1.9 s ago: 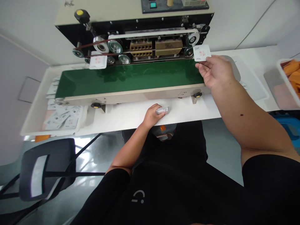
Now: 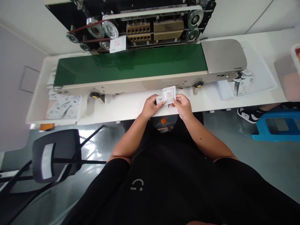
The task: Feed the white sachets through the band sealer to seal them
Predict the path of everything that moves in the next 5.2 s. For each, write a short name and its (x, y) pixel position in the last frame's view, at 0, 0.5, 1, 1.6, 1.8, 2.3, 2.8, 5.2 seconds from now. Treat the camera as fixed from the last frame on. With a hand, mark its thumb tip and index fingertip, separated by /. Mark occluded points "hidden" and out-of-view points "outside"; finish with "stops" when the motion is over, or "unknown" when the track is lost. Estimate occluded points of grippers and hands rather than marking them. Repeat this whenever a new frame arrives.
white sachet: (169, 94) (172, 106) (205, 47) (210, 36) (212, 33) (184, 37) stops
small stack of white sachets: (161, 100) (163, 106) (163, 104) (163, 103) (163, 103) (162, 102) (162, 101) (53, 21)
left hand: (165, 102)/(159, 104) (167, 108)/(160, 108) (166, 105)/(160, 107) (166, 105)/(160, 107) (165, 105)/(160, 107) (166, 104)/(160, 106) (163, 102)/(160, 102) (163, 100)/(162, 102)
right hand: (171, 100)/(173, 99) (170, 100)/(171, 100) (213, 59)/(215, 47) unknown

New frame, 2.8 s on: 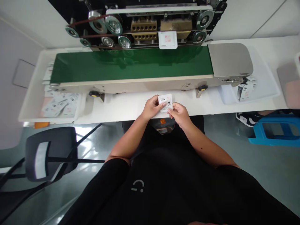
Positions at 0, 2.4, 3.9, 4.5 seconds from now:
small stack of white sachets: (165, 103) (52, 11) stops
stack of white sachets: hidden hidden (282, 51) (171, 97)
left hand: (166, 104)/(162, 103) (166, 102)/(164, 103) (166, 103)/(166, 104) (169, 108)/(167, 92)

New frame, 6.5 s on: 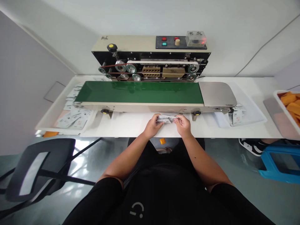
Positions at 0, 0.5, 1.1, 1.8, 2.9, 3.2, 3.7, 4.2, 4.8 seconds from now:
white sachet: hidden (210, 87) (189, 78) (104, 75) (104, 75) (104, 75) (104, 75) hidden hidden
white sachet: hidden hidden hidden hidden (204, 77) (190, 79) (171, 80) stops
right hand: (175, 119)/(174, 118) (212, 94)/(219, 87) (193, 82)/(196, 78) (175, 124)/(174, 123) (203, 84)/(210, 79) (189, 83)/(194, 80) (169, 127)/(167, 125) (169, 126)/(171, 125) (184, 118)/(184, 117)

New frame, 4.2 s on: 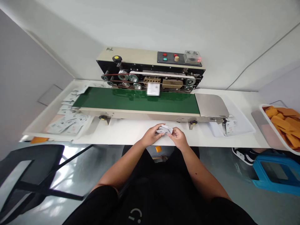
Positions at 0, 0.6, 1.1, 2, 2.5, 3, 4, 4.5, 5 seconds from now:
white sachet: hidden (184, 125) (198, 96) (206, 97) (203, 91) (186, 91) (154, 88) stops
white sachet: hidden hidden hidden hidden hidden hidden (175, 127) (196, 119) (202, 96)
left hand: (164, 134)/(165, 125) (163, 132)/(164, 129) stops
right hand: (167, 134)/(169, 133) (182, 127)/(181, 127) (198, 99)/(198, 94) (211, 93)/(213, 92) (204, 96)/(212, 90) (187, 95)/(191, 91) (177, 127)/(176, 129) (201, 121)/(204, 120) (207, 95)/(211, 91)

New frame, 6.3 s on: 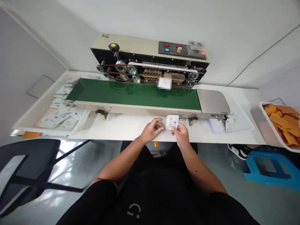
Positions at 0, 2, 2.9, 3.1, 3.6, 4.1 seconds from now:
stack of white sachets: (172, 122) (139, 83) stops
stack of white sachets: hidden hidden (247, 106) (263, 105) (164, 128) (166, 125)
left hand: (163, 128)/(162, 121) (163, 129)/(164, 127) (164, 129)/(165, 127) (164, 129)/(165, 128) (165, 133)/(164, 120) (165, 131)/(164, 118)

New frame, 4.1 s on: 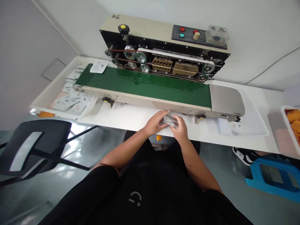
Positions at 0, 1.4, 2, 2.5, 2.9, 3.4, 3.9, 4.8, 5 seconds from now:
white sachet: hidden (174, 120) (175, 120) (204, 104) (218, 81) (198, 79) stops
white sachet: hidden hidden hidden hidden hidden hidden (174, 122) (193, 117) (219, 89)
left hand: (168, 126)/(169, 113) (167, 121)/(166, 116) (167, 121)/(167, 116) (167, 122)/(167, 120) stops
right hand: (172, 124)/(173, 117) (177, 122)/(179, 120) (179, 122)/(180, 119) (207, 110)/(209, 105) (220, 92)/(221, 85) (218, 97)/(221, 91) (175, 124)/(177, 120) (197, 117)/(199, 116) (224, 90)/(245, 80)

